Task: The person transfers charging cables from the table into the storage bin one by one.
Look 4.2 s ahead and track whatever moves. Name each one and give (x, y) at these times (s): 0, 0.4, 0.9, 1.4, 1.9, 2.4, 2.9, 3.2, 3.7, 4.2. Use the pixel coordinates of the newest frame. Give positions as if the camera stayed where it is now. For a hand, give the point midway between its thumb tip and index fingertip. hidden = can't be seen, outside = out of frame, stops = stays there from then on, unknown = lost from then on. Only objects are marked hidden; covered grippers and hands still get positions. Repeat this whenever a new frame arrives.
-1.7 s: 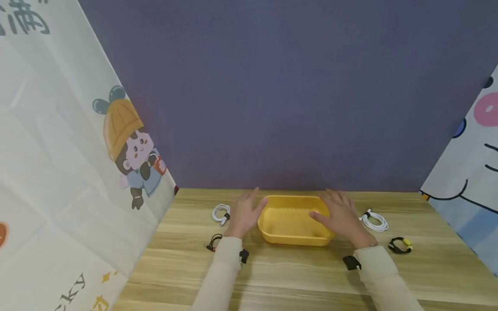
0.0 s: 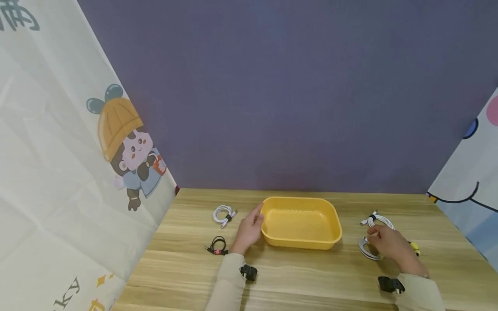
gray coiled cable with yellow tie: (370, 249) (370, 249) (368, 248) (364, 244) (363, 239) (363, 235) (359, 230) (357, 227) (354, 223) (352, 220)
right hand: (372, 236) (374, 242) (373, 243) (371, 240) (372, 234) (373, 232) (370, 227) (368, 225) (365, 222) (365, 220)

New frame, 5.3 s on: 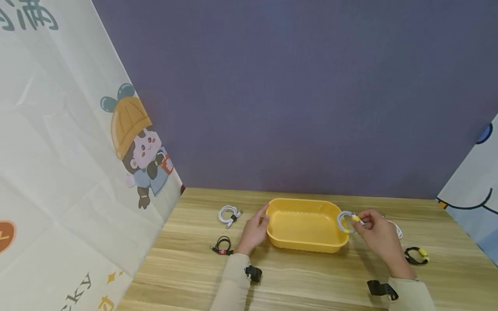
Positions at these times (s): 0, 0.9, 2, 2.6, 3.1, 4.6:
gray coiled cable with yellow tie: (348, 222) (340, 226) (334, 230) (330, 232) (328, 231) (324, 236)
right hand: (360, 222) (350, 225) (343, 226) (339, 228) (335, 227) (330, 233)

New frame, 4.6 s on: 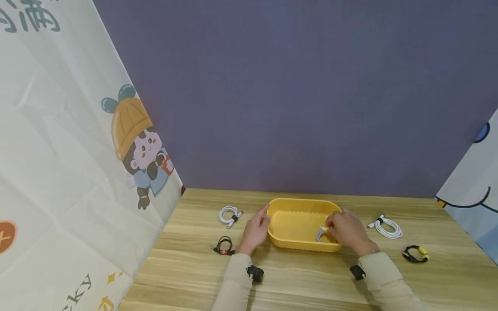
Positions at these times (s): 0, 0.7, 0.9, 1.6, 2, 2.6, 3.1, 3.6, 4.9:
right hand: (331, 233) (333, 238) (333, 238) (335, 236) (335, 236) (334, 235) (332, 226) (347, 217) (377, 223)

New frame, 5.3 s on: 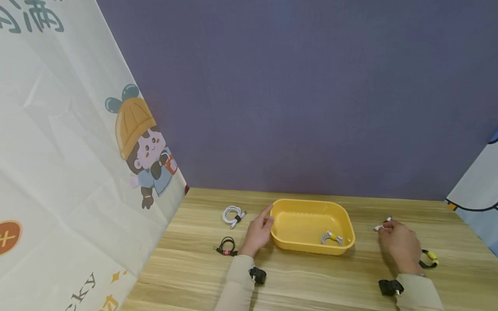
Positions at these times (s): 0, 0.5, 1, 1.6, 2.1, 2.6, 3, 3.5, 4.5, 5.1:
white coiled cable with black tie: (387, 225) (387, 225) (389, 227) (386, 228) (384, 228) (379, 228) (376, 224) (375, 218) (366, 214) (361, 213)
right hand: (389, 229) (393, 233) (392, 235) (390, 240) (388, 239) (389, 234) (388, 227) (387, 220) (376, 217) (371, 217)

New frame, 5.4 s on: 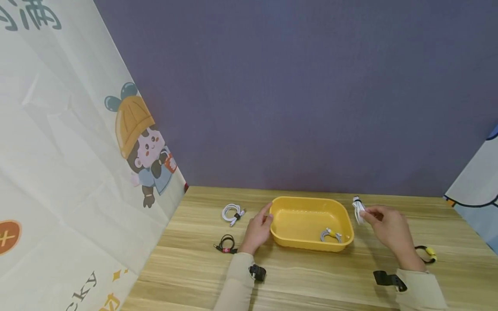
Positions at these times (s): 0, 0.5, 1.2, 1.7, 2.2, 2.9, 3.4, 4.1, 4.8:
white coiled cable with black tie: (359, 211) (356, 210) (350, 208) (345, 208) (338, 210) (331, 211) (328, 212) (325, 216) (324, 218)
right hand: (367, 214) (363, 213) (358, 212) (351, 213) (343, 216) (336, 215) (332, 216) (328, 219) (327, 222)

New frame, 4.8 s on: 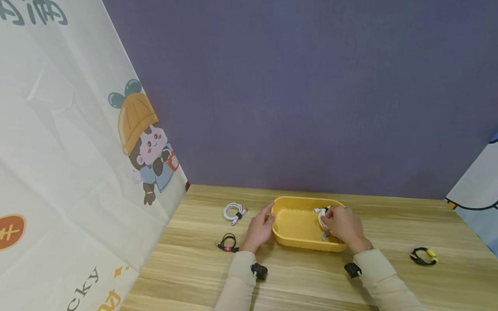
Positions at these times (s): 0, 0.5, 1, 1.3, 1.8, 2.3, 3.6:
right hand: (328, 222) (329, 224) (327, 224) (327, 223) (326, 223) (324, 224) (367, 216)

